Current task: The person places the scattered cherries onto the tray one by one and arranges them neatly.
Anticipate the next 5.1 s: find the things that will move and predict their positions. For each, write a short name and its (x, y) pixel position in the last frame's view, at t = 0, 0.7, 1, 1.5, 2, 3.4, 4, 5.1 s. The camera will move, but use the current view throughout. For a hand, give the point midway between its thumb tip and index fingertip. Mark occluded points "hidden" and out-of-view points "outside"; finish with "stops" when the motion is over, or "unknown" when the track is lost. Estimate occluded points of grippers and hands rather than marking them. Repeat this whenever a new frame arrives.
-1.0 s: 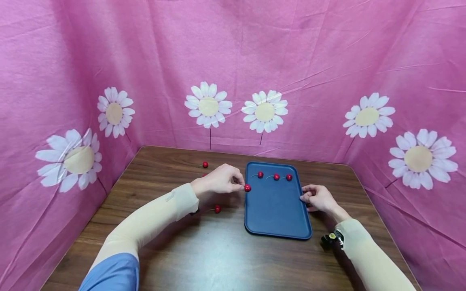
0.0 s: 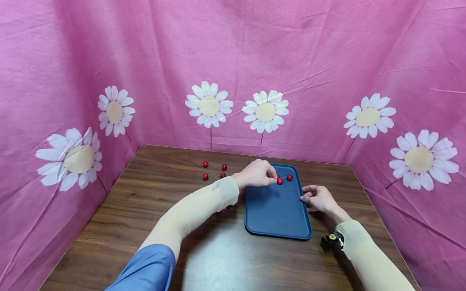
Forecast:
red cherry: (280, 181) (290, 190) (292, 193) stops
left hand: (281, 182) (293, 192) (293, 196) (295, 196) (296, 197) (278, 193) (261, 193) (218, 198)

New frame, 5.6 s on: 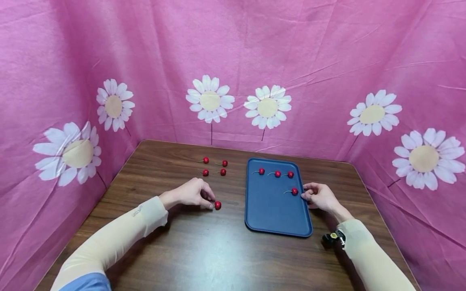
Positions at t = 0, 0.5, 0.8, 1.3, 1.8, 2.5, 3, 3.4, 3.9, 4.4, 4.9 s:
red cherry: (218, 205) (217, 205) (218, 205) (223, 197) (233, 191) (251, 178) (264, 177) (274, 180) (278, 182) (279, 189) (281, 190)
left hand: (217, 206) (217, 207) (217, 207) (223, 200) (233, 194) (251, 179) (266, 178) (276, 182) (282, 182) (282, 191) (283, 193)

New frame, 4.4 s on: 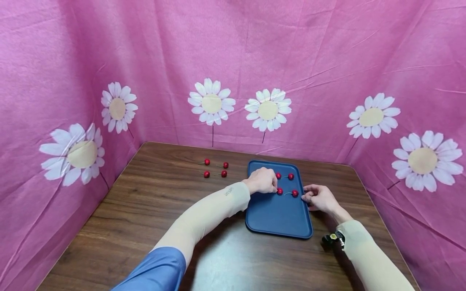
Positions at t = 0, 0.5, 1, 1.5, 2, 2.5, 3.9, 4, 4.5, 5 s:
left hand: (283, 192) (283, 194) (282, 195) (280, 192) (275, 186) (266, 182) (212, 172) (208, 172) stops

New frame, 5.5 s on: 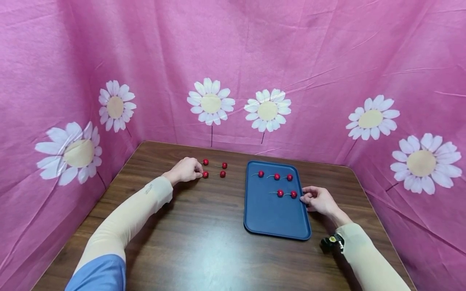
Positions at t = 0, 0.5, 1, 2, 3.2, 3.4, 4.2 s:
red cherry: (205, 175) (208, 174) (212, 174) (237, 178) (262, 190) stops
left hand: (206, 176) (207, 177) (211, 178) (237, 180) (264, 191) stops

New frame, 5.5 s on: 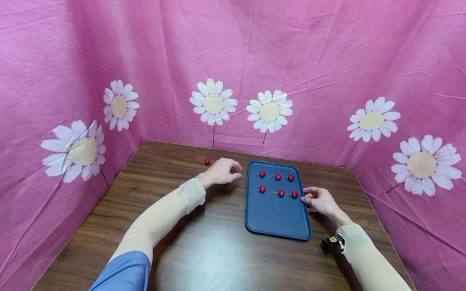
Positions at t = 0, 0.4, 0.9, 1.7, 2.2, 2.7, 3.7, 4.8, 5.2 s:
red cherry: (208, 162) (208, 162) (208, 162) (207, 162) (207, 161) (209, 163) (230, 165) (265, 176) (275, 182)
left hand: (246, 174) (228, 167) (212, 161) (208, 162) (208, 163) (209, 163) (231, 166) (267, 175) (277, 183)

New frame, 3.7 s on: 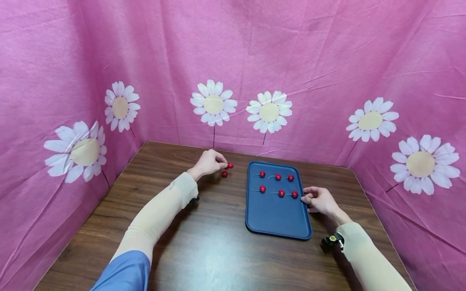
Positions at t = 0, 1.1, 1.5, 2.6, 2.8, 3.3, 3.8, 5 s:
red cherry: (230, 166) (265, 176) (275, 182) (293, 210) stops
left hand: (232, 166) (267, 175) (277, 183) (294, 212) (295, 214) (297, 215) (296, 216) (302, 209)

